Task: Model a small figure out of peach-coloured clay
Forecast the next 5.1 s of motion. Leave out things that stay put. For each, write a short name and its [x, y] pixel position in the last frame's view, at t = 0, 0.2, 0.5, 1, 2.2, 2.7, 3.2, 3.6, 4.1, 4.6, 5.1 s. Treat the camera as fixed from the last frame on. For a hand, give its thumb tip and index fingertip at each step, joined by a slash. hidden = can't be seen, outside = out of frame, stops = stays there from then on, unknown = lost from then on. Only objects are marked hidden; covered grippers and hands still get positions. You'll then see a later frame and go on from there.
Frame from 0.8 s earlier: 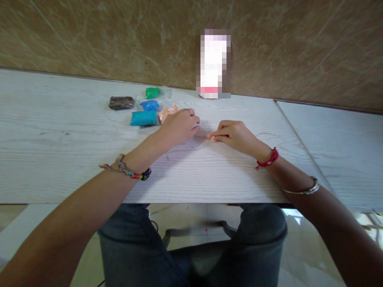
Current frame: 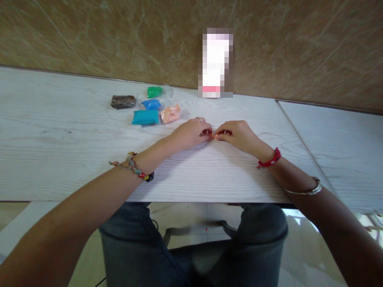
right hand: [218, 136]/[214, 138] [217, 136]/[214, 138] [217, 138]/[213, 140] [218, 136]/[213, 139] [216, 136]/[216, 139] [217, 136]/[217, 140] [216, 135]/[216, 138] [218, 132]/[217, 136] [218, 132]/[218, 138] [217, 133]/[218, 138] [226, 124]/[225, 131]

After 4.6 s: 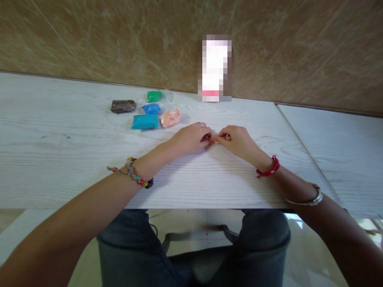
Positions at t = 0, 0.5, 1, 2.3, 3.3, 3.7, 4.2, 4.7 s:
tiny peach clay piece: hidden hidden hidden [216, 128] [218, 134] [223, 137] [219, 138] [222, 135]
left hand: [210, 141]/[209, 140] [206, 135]/[207, 135] [207, 137]/[210, 134] [213, 130]/[211, 125] [198, 126]/[198, 125] [199, 127]/[199, 127] stops
right hand: [218, 137]/[218, 141] [226, 128]/[225, 135] [224, 130]/[223, 135] [217, 128]/[217, 131] [223, 138]/[218, 140] [223, 140]/[223, 143] [224, 140]/[220, 142] [223, 136]/[223, 138]

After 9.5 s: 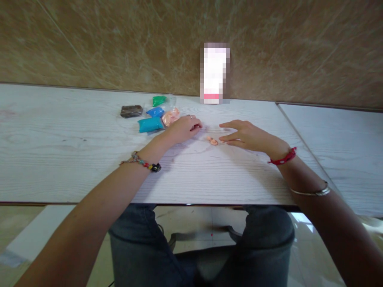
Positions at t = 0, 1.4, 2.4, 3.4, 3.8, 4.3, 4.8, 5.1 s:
left hand: [198, 129]/[201, 129] [199, 128]/[201, 128] [200, 128]/[201, 129] [207, 138]/[208, 134] [207, 141]/[209, 138] [204, 134]/[205, 131] stops
right hand: [225, 142]/[219, 140] [223, 137]/[219, 138] [223, 139]/[220, 141] [219, 138]/[214, 139] [213, 143]/[210, 143] [222, 136]/[218, 138] stops

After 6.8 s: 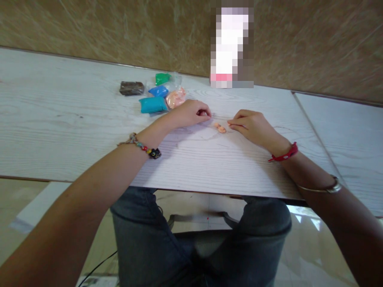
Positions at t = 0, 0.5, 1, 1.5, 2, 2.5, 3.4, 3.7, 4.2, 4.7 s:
left hand: [207, 118]/[209, 118] [210, 120]/[213, 117] [214, 128]/[216, 126] stops
right hand: [231, 125]/[225, 128] [224, 128]/[221, 130] [220, 130]/[221, 132] [221, 129]/[218, 128] stops

